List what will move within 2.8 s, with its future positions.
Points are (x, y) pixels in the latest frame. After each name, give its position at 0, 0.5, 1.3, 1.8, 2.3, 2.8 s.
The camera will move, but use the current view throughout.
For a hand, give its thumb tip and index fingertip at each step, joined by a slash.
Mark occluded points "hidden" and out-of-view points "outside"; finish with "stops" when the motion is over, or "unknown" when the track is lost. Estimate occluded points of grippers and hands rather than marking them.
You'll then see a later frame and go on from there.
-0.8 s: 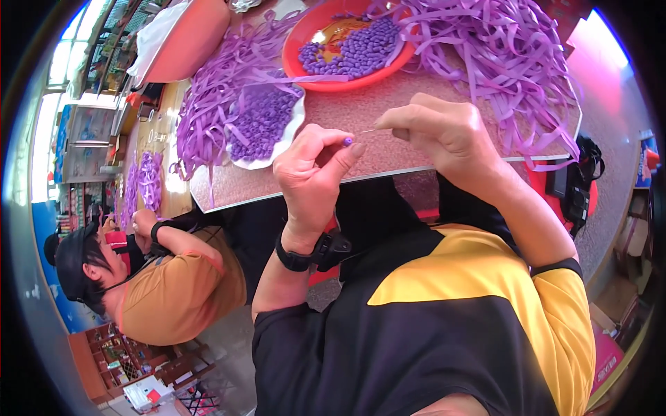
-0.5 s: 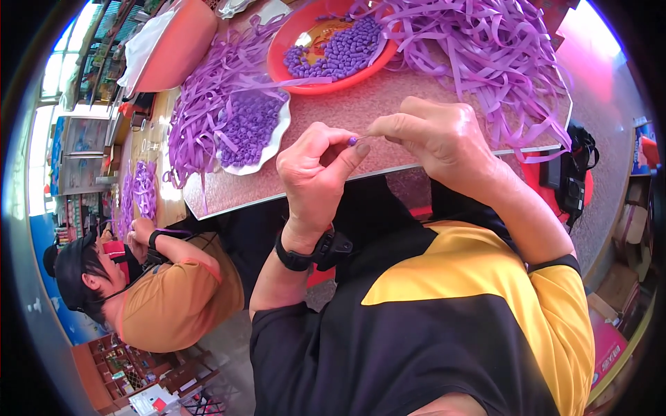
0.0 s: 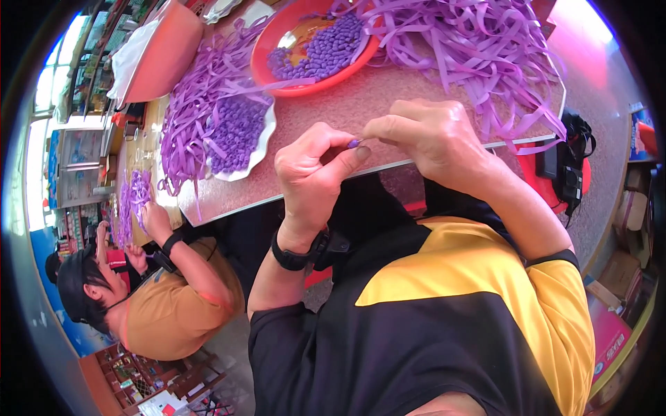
small purple bead: (354, 144) (393, 124) hidden hidden hidden hidden
thin metal needle: (361, 140) (379, 127) (360, 100) (347, 82) (354, 66) (351, 80)
purple ribbon strip: hidden hidden (452, 80) (355, 99) (383, 121) (356, 129)
left hand: (366, 151)/(357, 146) (397, 130)/(394, 119) (424, 98)/(434, 97) (311, 134)/(324, 126) (325, 127)/(338, 117) (273, 116)/(305, 100)
right hand: (400, 137)/(374, 129) (402, 121)/(384, 109) (517, 49)/(498, 39) (368, 82)/(360, 86) (377, 69)/(368, 68) (377, 86)/(366, 83)

